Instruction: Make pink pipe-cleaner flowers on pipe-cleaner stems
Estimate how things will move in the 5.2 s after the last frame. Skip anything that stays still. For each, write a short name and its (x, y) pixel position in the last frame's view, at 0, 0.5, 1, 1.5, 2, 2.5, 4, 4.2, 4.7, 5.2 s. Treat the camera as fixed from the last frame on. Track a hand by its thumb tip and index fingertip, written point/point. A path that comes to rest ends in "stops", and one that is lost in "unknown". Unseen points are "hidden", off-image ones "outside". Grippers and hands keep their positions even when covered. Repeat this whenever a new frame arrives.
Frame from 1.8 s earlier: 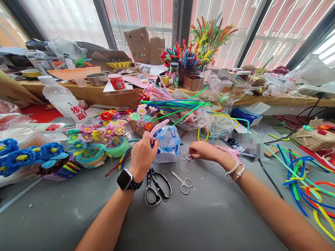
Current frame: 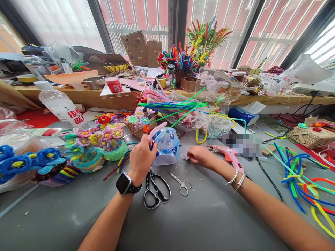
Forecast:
blue and white plastic bag: (166, 146) (167, 145) (167, 146) (167, 150) (158, 138) (151, 136) (163, 141) (162, 145) (163, 142) (163, 142)
folded pink pipe cleaner: (157, 130) (157, 129) (157, 130) (162, 132) (145, 125) (138, 124) (155, 132) stops
clump of pink fuzz scraps: (187, 158) (188, 158) (190, 147) (166, 140) hidden hidden hidden hidden hidden hidden
left hand: (155, 143)/(151, 144) (155, 143)/(152, 144) (155, 143)/(151, 144) (158, 144)/(154, 145) (146, 138)/(140, 139) (140, 136)/(133, 136) (152, 141)/(147, 143) stops
right hand: (191, 158)/(188, 158) (191, 158)/(189, 160) (193, 148)/(190, 148) (169, 144)/(165, 144) (179, 135)/(177, 135) (159, 163)/(159, 162) (186, 139)/(186, 141) (168, 142)/(165, 139) (199, 161)/(191, 154) (198, 166)/(184, 154)

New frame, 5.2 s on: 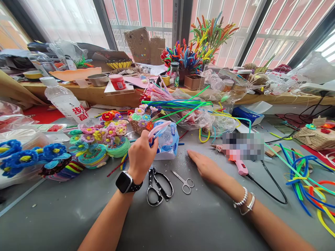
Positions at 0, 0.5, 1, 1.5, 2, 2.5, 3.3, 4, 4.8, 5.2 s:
blue and white plastic bag: (166, 140) (167, 141) (172, 146) (171, 150) (170, 150) (170, 144) (270, 131) (265, 133) stops
folded pink pipe cleaner: (158, 129) (158, 129) (165, 131) (164, 130) (164, 129) (163, 130) (157, 126) (175, 134) (160, 126) (157, 123)
left hand: (155, 139)/(150, 141) (156, 139)/(151, 140) (162, 142)/(157, 143) (163, 143)/(159, 142) (162, 142)/(158, 142) (163, 142)/(158, 142) (161, 138)/(155, 143) (175, 147)/(171, 157) (156, 135)/(159, 135) (153, 133)/(155, 133)
right hand: (200, 166)/(187, 153) (200, 177)/(185, 166) (206, 152)/(197, 139) (172, 143)/(169, 141) (170, 141)/(170, 141) (171, 157)/(171, 154) (272, 130)/(269, 135) (184, 145)/(183, 148) (160, 187)/(165, 182) (154, 194)/(156, 186)

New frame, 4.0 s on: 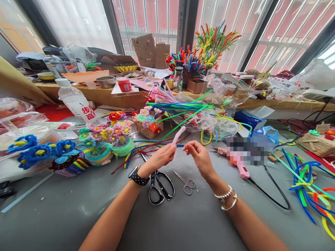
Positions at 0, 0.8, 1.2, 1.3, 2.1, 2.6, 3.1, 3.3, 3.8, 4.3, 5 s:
folded pink pipe cleaner: (178, 135) (164, 127) (161, 124) (143, 118) (172, 141) (161, 127) (182, 148) (181, 148) (165, 140) (164, 148) (175, 125)
large black-handled scissors: (157, 181) (157, 181) (154, 174) (160, 176) (187, 174) (203, 167) (243, 141) (251, 142) (253, 141) (252, 141) (211, 154)
dark red pipe cleaner: (142, 149) (142, 149) (142, 149) (142, 149) (142, 149) (142, 149) (191, 155) (192, 149) (180, 142) (161, 145) (161, 145)
dark red pipe cleaner: (160, 148) (160, 148) (160, 148) (160, 148) (160, 148) (160, 148) (198, 148) (197, 148) (183, 136) (187, 132) hidden
yellow pipe cleaner: (129, 155) (129, 155) (129, 155) (129, 155) (129, 155) (129, 155) (129, 155) (140, 140) hidden hidden (144, 143)
blue pipe cleaner: (141, 147) (141, 147) (141, 147) (141, 147) (141, 147) (141, 147) (141, 147) (143, 144) (149, 148) (150, 145) (152, 141)
left hand: (178, 148)/(173, 157) (160, 135)/(162, 135) (157, 133)/(159, 133) (145, 130)/(149, 131) (167, 142)/(168, 139) (159, 133)/(158, 141) (176, 146)/(179, 147) (173, 144)/(176, 146) (157, 134)/(164, 134) (154, 144)/(155, 148) (174, 131)/(175, 139)
right hand: (187, 146)/(186, 149) (162, 187)/(167, 182) (156, 193)/(158, 186) (162, 193)/(164, 193) (187, 185)/(184, 188) (207, 185)/(198, 183) (263, 170)/(229, 154) (271, 167)/(236, 152) (274, 165)/(236, 150) (273, 167)/(236, 150) (239, 181)/(204, 172)

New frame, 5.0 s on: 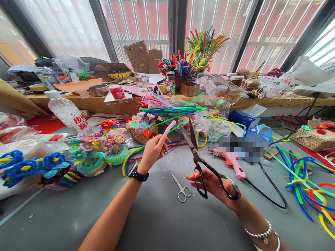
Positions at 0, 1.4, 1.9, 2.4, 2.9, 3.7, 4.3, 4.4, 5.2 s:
folded pink pipe cleaner: (169, 130) (179, 139) (188, 145) (192, 150) (192, 148) (159, 176) stops
large black-handled scissors: (199, 159) (195, 157) (201, 156) (207, 160) (207, 165) (213, 165) (207, 177) (207, 177) (205, 179)
yellow pipe cleaner: (134, 151) (134, 151) (134, 151) (134, 151) (134, 151) (134, 151) (134, 151) (133, 152) (128, 157)
left hand: (167, 136)/(169, 143) (177, 147)/(182, 150) (180, 155)/(186, 159) (183, 160)/(190, 165) (181, 159)/(187, 164) (160, 163)/(154, 168) (154, 146)/(155, 148) (153, 145)/(155, 146) (159, 144)/(160, 144)
right hand: (231, 184)/(198, 176) (224, 174)/(194, 175) (230, 175)/(203, 180) (236, 190)/(211, 191) (221, 186)/(213, 191) (208, 178)/(219, 185) (212, 189)/(219, 191) (213, 193)/(218, 192) (186, 168)/(187, 172)

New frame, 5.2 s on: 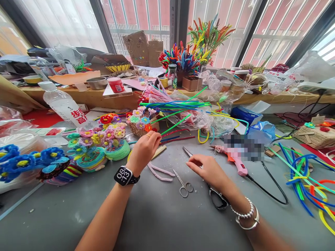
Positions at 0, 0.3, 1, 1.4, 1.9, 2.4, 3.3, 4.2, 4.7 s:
dark red pipe cleaner: (173, 139) (179, 138) (185, 144) (198, 157) (185, 148) (182, 148) (182, 150) (184, 153) (180, 147)
yellow pipe cleaner: (129, 153) (137, 146) (146, 175) stops
left hand: (160, 140)/(161, 140) (167, 146)/(171, 137) (164, 146)/(167, 145) (171, 148)/(174, 147) (170, 145)/(168, 133) (167, 144)/(167, 135) (168, 144)/(167, 144) (171, 153)/(172, 153) (166, 149)/(165, 151)
right hand: (188, 164)/(188, 168) (188, 157)/(183, 152) (211, 141)/(205, 142) (210, 143)/(205, 142) (202, 150)/(195, 145) (201, 152)/(193, 148) (199, 154)/(190, 148) (200, 155)/(195, 152) (205, 151)/(204, 140)

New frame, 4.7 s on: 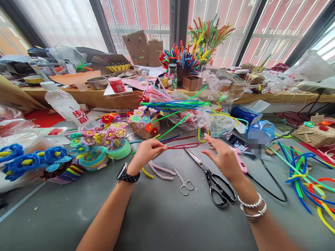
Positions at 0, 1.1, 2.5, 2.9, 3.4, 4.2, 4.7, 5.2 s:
large black-handled scissors: (209, 175) (214, 155) (218, 147) (220, 145) (216, 146) (219, 145) (216, 149) (221, 146)
dark red pipe cleaner: (182, 146) (169, 127) (190, 135) (193, 138) (191, 138) (192, 139) (190, 141) (199, 145)
left hand: (167, 148)/(167, 150) (157, 137)/(156, 138) (171, 146)/(169, 148) (175, 150)/(174, 152) (174, 149)/(173, 151) (174, 150)/(173, 152) (171, 147)/(170, 149) (180, 156)/(181, 158)
right hand: (206, 150)/(205, 140) (224, 170)/(220, 174) (250, 167)/(222, 176) (242, 165)/(224, 172) (242, 159)/(218, 166) (244, 166)/(221, 171) (238, 176)/(219, 176) (252, 170)/(222, 172)

